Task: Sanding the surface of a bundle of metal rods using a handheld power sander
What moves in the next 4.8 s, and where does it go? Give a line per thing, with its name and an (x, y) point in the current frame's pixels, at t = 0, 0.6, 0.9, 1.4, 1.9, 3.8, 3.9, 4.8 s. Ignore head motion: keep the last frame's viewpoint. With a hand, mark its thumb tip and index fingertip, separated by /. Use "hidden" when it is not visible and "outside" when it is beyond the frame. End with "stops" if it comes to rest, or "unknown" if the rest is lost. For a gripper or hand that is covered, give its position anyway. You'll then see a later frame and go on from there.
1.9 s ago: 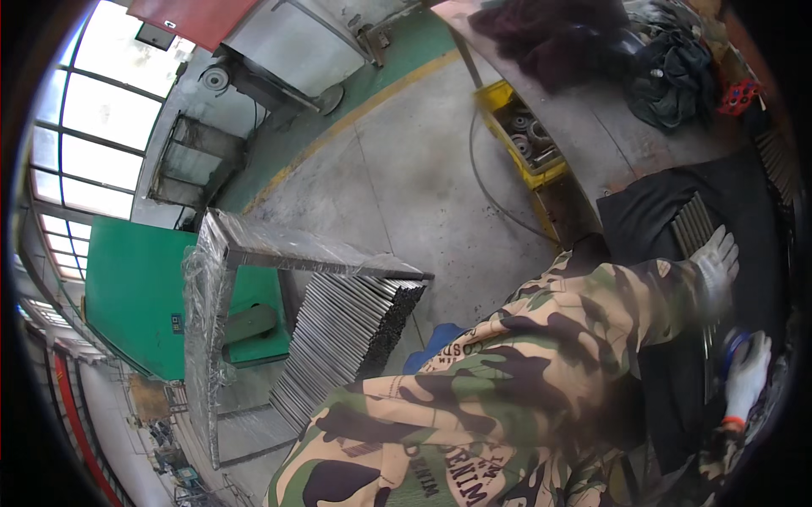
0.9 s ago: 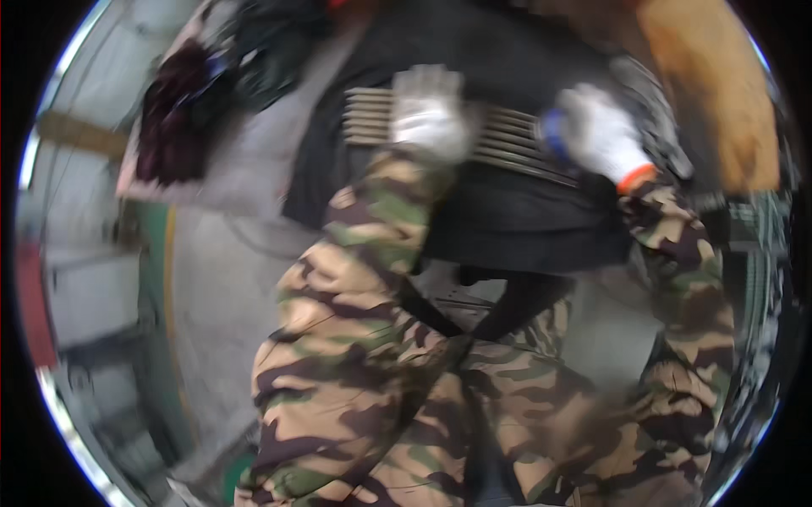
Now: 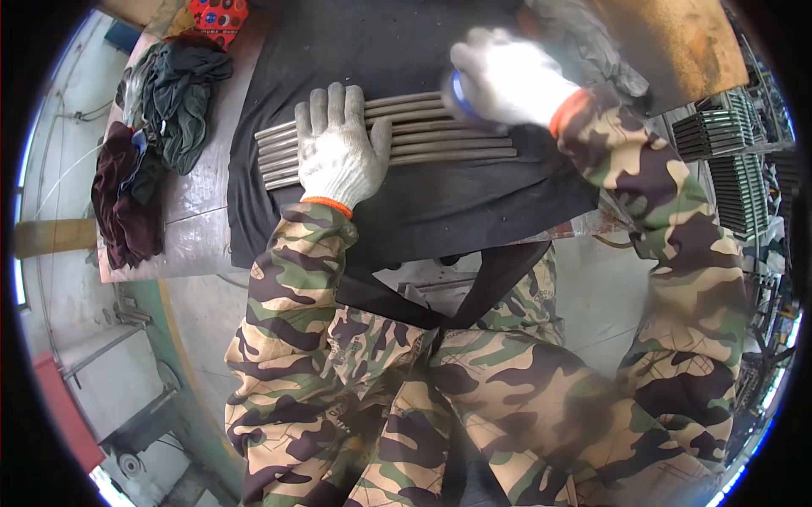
blue and orange pneumatic sander: (467, 95) (468, 89) (451, 88) (439, 131) (445, 91) (485, 80) (502, 62) (471, 126)
bundle of metal rods: (391, 131) (401, 136) (393, 138) (382, 132) (394, 119) (395, 94) (438, 88) (384, 125)
left hand: (380, 123)/(353, 90) (387, 124)/(366, 86) (387, 125)/(371, 88) (369, 99)/(346, 75) (378, 79)/(347, 60) (430, 62)/(386, 40) (424, 67)/(390, 44) (382, 88)/(354, 72)
right hand: (472, 77)/(474, 65) (468, 79)/(461, 65) (448, 74)/(454, 61) (439, 113)/(433, 99) (441, 68)/(439, 58) (495, 55)/(494, 48) (499, 46)/(498, 40) (472, 101)/(461, 89)

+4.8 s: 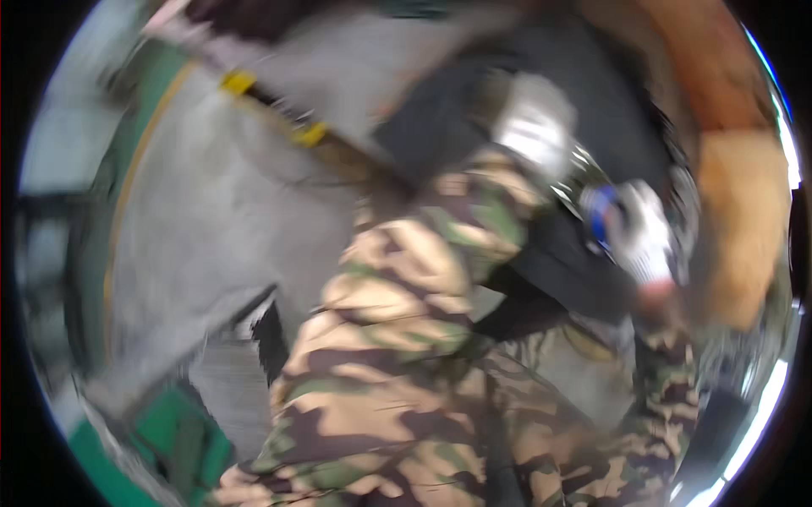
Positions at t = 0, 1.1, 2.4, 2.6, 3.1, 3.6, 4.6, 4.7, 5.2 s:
blue and orange pneumatic sander: (603, 217) (601, 200) (607, 218) (608, 215) (616, 223) (616, 223) (616, 222) (617, 223) (619, 232)
bundle of metal rods: (567, 165) (569, 184) (578, 197) (582, 196) (612, 220) stops
left hand: (578, 138)/(574, 108) (571, 142)/(573, 113) (572, 170)/(586, 138) (564, 162)/(579, 136) (596, 279)/(599, 272) (595, 376)/(607, 368) (513, 433)/(528, 423) (508, 436)/(523, 425) (494, 445)/(511, 434)
right hand: (618, 204)/(619, 191) (615, 195)/(619, 185) (619, 214)/(627, 205) (621, 207)/(629, 198) (629, 216)/(633, 201) (632, 219)/(637, 212) (635, 215)/(642, 209) (636, 217)/(643, 212) (638, 224)/(645, 216)

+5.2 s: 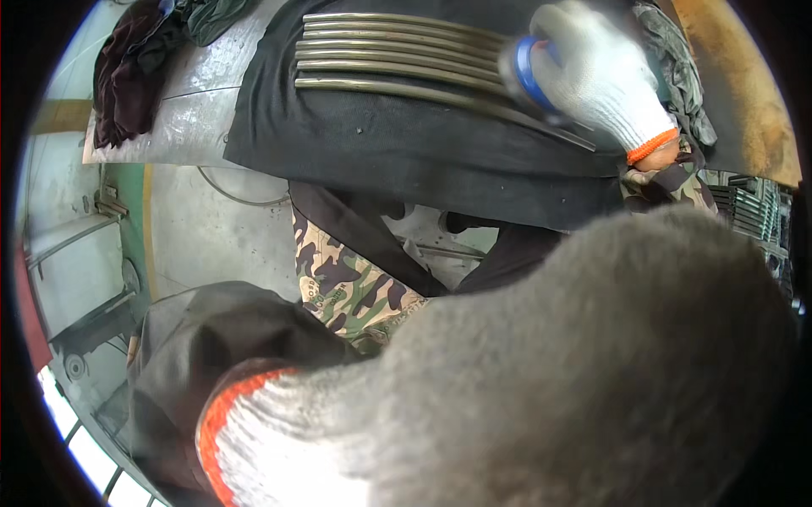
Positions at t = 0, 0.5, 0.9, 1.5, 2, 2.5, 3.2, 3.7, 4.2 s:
blue and orange pneumatic sander: (534, 72) (524, 67) (523, 67) (551, 65) (534, 75) (558, 81) (537, 84) (549, 70) (555, 69)
bundle of metal rods: (441, 61) (441, 61) (441, 61) (441, 61) (479, 68) (465, 64) (458, 67) (454, 65) (457, 76)
left hand: (476, 399)/(497, 381) (480, 418)/(505, 401) (481, 427)/(508, 408) (481, 382)/(516, 347) (455, 52)/(449, 11) (446, 29)/outside (445, 37)/(430, 0) (434, 62)/(417, 4) (435, 104)/(422, 16)
right hand: (549, 49)/(556, 36) (538, 44)/(542, 30) (543, 42)/(547, 30) (547, 25)/(558, 20) (541, 53)/(544, 40) (568, 61)/(565, 42) (554, 71)/(549, 53) (554, 50)/(559, 41) (563, 50)/(562, 39)

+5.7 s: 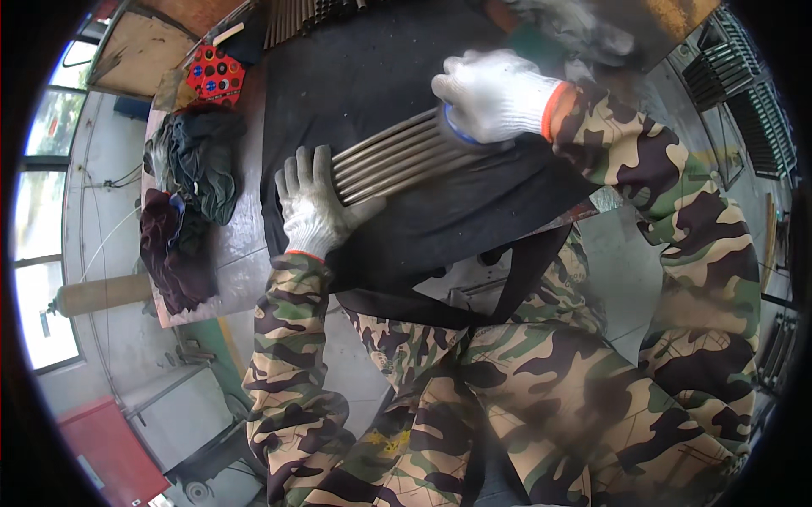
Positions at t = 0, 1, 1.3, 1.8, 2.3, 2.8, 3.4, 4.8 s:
blue and orange pneumatic sander: (461, 120) (462, 145) (434, 153) (409, 141) (398, 144) (388, 140) (399, 117) (381, 142)
bundle of metal rods: (393, 156) (387, 171) (372, 177) (370, 174) (366, 179) (371, 163) (374, 159) (372, 173)
left hand: (374, 203)/(320, 147) (367, 210)/(325, 155) (371, 201)/(320, 156) (346, 164)/(313, 143) (339, 156)/(302, 141) (340, 139)/(306, 125) (332, 139)/(303, 126) (337, 171)/(314, 147)
right hand: (458, 110)/(456, 98) (470, 127)/(454, 111) (440, 131)/(426, 116) (403, 130)/(395, 115) (389, 123)/(387, 110) (375, 129)/(374, 114) (382, 105)/(379, 89) (371, 129)/(369, 115)

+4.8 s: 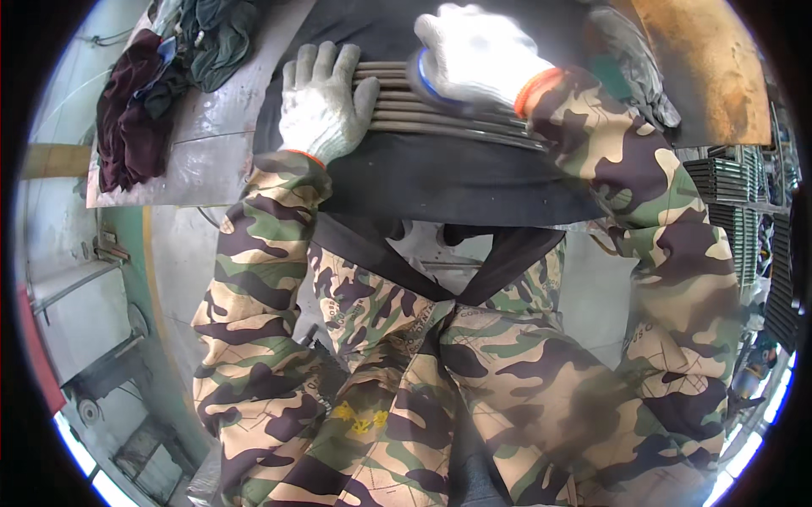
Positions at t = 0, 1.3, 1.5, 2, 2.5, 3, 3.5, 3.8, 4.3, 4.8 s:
blue and orange pneumatic sander: (433, 75) (456, 57) (457, 61) (461, 64) (434, 81) (432, 79) (424, 76) (430, 79) stops
bundle of metal rods: (409, 100) (383, 89) stops
left hand: (366, 82)/(353, 47) (558, 142)/(545, 134) (570, 148)/(564, 157) (526, 142)/(555, 150) (491, 134)/(520, 129) (494, 136)/(522, 130) (493, 135)/(520, 126) (494, 130)/(518, 121) (497, 135)/(524, 126) (500, 138)/(529, 127)
right hand: (434, 58)/(434, 44) (442, 28)/(470, 18) (444, 29)/(473, 16) (465, 37)/(483, 26) (431, 57)/(454, 37) (435, 53)/(454, 40) (424, 52)/(449, 38) (436, 57)/(453, 44) (436, 49)/(456, 37) (430, 49)/(455, 45)

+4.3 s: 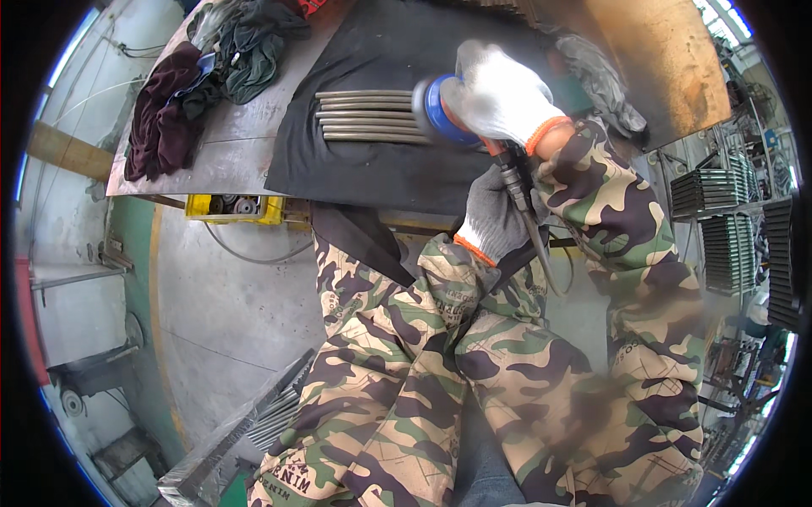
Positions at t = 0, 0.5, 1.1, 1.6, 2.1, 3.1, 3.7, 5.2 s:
blue and orange pneumatic sander: (449, 108) (445, 108) (444, 107) (447, 108) (450, 109) (457, 101) (478, 103) (506, 117)
bundle of metal rods: (403, 117) (403, 117) (403, 117) (403, 117) (403, 117) (403, 117) (403, 117) (438, 116)
left hand: (501, 164)/(527, 157) (503, 167)/(531, 158) (504, 162)/(532, 152) (504, 160)/(536, 151) (507, 164)/(537, 155) (513, 162)/(547, 153) (559, 188)/(570, 181) (389, 147)/(380, 76)
right hand: (452, 81)/(469, 69) (447, 81)/(467, 77) (443, 76)/(461, 69) (450, 78)/(468, 71) (454, 79)/(469, 70) (465, 70)/(477, 63) (487, 82)/(499, 66) (519, 98)/(515, 84)

